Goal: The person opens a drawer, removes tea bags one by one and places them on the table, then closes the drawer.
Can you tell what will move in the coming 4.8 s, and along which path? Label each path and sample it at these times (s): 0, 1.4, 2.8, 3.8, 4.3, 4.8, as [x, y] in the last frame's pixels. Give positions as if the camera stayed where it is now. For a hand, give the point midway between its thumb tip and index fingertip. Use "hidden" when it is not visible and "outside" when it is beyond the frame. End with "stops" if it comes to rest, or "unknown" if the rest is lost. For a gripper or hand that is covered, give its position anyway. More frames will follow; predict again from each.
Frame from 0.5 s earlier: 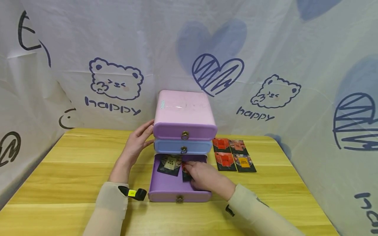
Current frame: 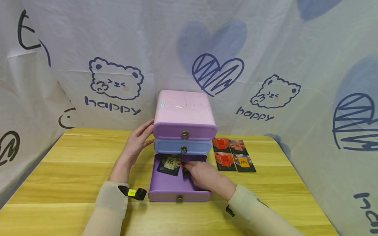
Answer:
pinkish-red and black tea bag: [188, 170] [190, 166] [214, 167] [226, 172] [227, 176] [228, 180]
right hand: [186, 167] [192, 163] [214, 165] [224, 171] [226, 174] [225, 178]

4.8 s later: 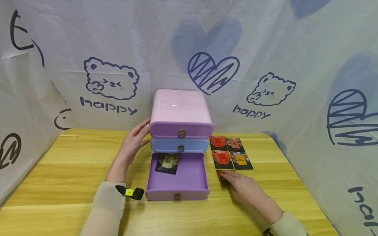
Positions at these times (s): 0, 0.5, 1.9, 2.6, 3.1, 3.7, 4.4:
right hand: [222, 176] [221, 179] [215, 163] [194, 160] [184, 163] [173, 165] [169, 166]

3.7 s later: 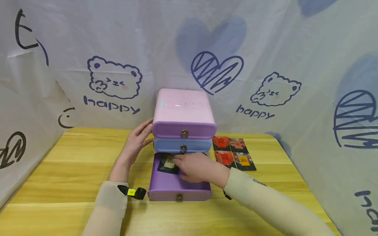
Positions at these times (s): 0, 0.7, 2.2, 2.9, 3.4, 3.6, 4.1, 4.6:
pale green and black tea bag: [169, 164] [167, 164] [167, 166] [168, 168] [169, 167] [170, 166] [176, 168] [178, 168]

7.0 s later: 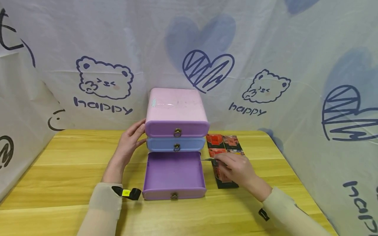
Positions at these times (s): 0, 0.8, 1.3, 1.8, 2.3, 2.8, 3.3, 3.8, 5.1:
pale green and black tea bag: [210, 159] [231, 162] [239, 165] [245, 170] [246, 173] [247, 177] stops
right hand: [214, 158] [229, 161] [240, 164] [247, 168] [247, 172] [246, 176] [244, 177] [243, 178] [239, 170]

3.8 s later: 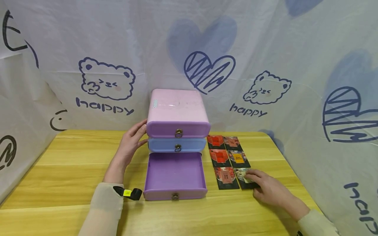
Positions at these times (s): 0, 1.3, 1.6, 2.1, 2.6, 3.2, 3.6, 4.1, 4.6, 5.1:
right hand: [244, 179] [239, 171] [230, 166] [215, 171] [199, 182] [181, 196] [175, 203] [173, 204] [173, 200] [172, 201]

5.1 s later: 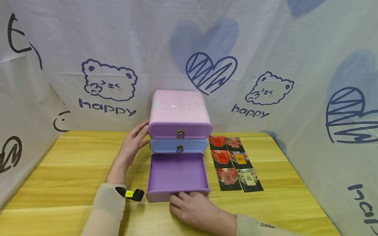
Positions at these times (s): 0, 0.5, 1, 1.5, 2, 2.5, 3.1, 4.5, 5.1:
purple plastic drawer: [178, 180] [178, 179] [178, 177] [178, 175] [177, 172] [177, 169] [177, 165] [177, 160] [177, 158]
right hand: [174, 202] [175, 200] [174, 196] [174, 191] [173, 187] [173, 181] [173, 175] [173, 166] [174, 162]

